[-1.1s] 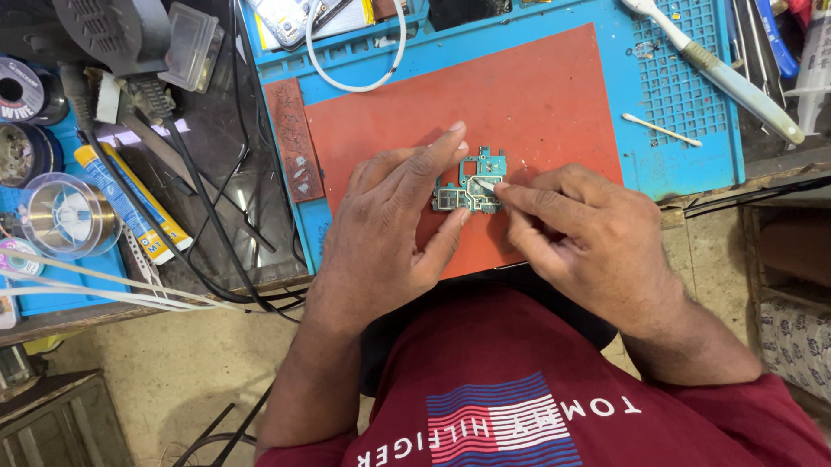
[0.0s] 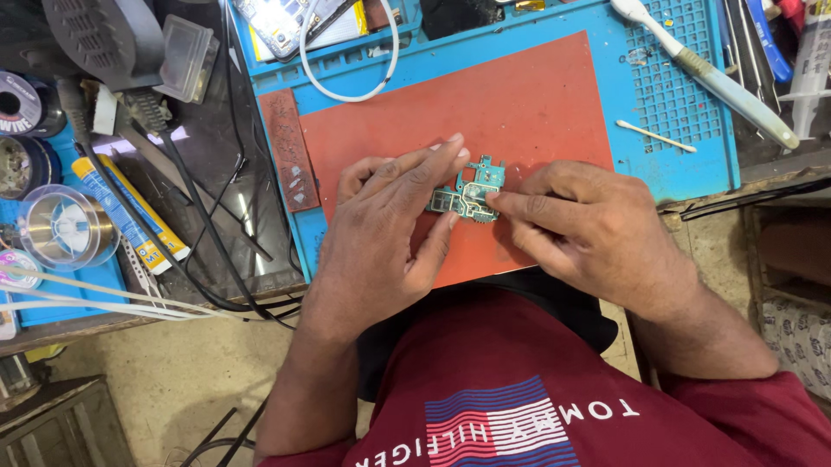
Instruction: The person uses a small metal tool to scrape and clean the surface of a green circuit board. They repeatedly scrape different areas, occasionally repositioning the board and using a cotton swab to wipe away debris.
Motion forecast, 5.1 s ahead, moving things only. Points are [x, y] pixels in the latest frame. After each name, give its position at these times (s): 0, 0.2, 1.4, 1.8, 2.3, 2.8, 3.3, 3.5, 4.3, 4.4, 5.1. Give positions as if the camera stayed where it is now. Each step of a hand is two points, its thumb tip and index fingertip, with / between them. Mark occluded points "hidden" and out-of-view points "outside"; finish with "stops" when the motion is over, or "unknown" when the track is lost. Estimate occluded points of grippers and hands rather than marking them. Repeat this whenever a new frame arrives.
green circuit board: [470, 195] [474, 191] [486, 189] [510, 198] [490, 180] [499, 163] [517, 148] [518, 146] [499, 181] [499, 180] [496, 171]
thin metal scraping tool: [486, 197] [489, 188] [498, 192] [542, 194] [540, 174] [550, 159] [577, 149] [564, 147] [506, 172] [506, 171] [499, 164]
left hand: [450, 220]/[453, 134] [454, 218]/[458, 131] [461, 215]/[476, 131] [522, 236]/[495, 122] [498, 228]/[473, 122] [500, 214]/[483, 112] [497, 199]/[511, 89] [491, 191]/[516, 79] [475, 220]/[502, 119] [475, 218]/[500, 115] [471, 211]/[495, 107]
right hand: [504, 227]/[494, 202] [508, 224]/[498, 199] [523, 224]/[507, 198] [554, 228]/[531, 204] [529, 198]/[509, 182] [534, 182]/[515, 170] [571, 172]/[538, 159] [598, 170]/[567, 142] [532, 200]/[510, 180] [532, 201]/[506, 185] [528, 192]/[505, 173]

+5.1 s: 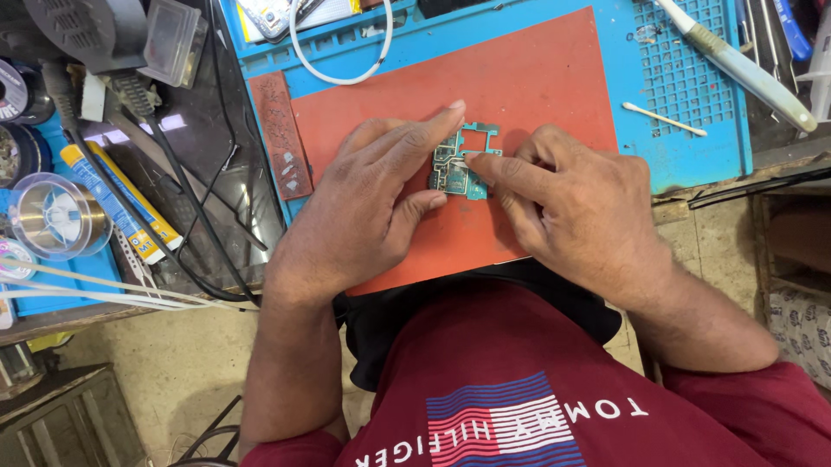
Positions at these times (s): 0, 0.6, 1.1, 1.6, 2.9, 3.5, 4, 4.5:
green circuit board: [462, 163] [463, 160] [451, 159] [440, 160] [442, 164] [447, 164] [450, 165] [451, 172]
thin metal scraping tool: [470, 156] [472, 154] [476, 162] [503, 160] [503, 163] [510, 168] [514, 164] [518, 174]
left hand: [441, 203]/[458, 100] [443, 203]/[457, 98] [435, 202]/[444, 97] [429, 202]/[434, 94] [433, 204]/[437, 97] [431, 207]/[436, 144] [440, 210]/[433, 122] [437, 216]/[429, 149]

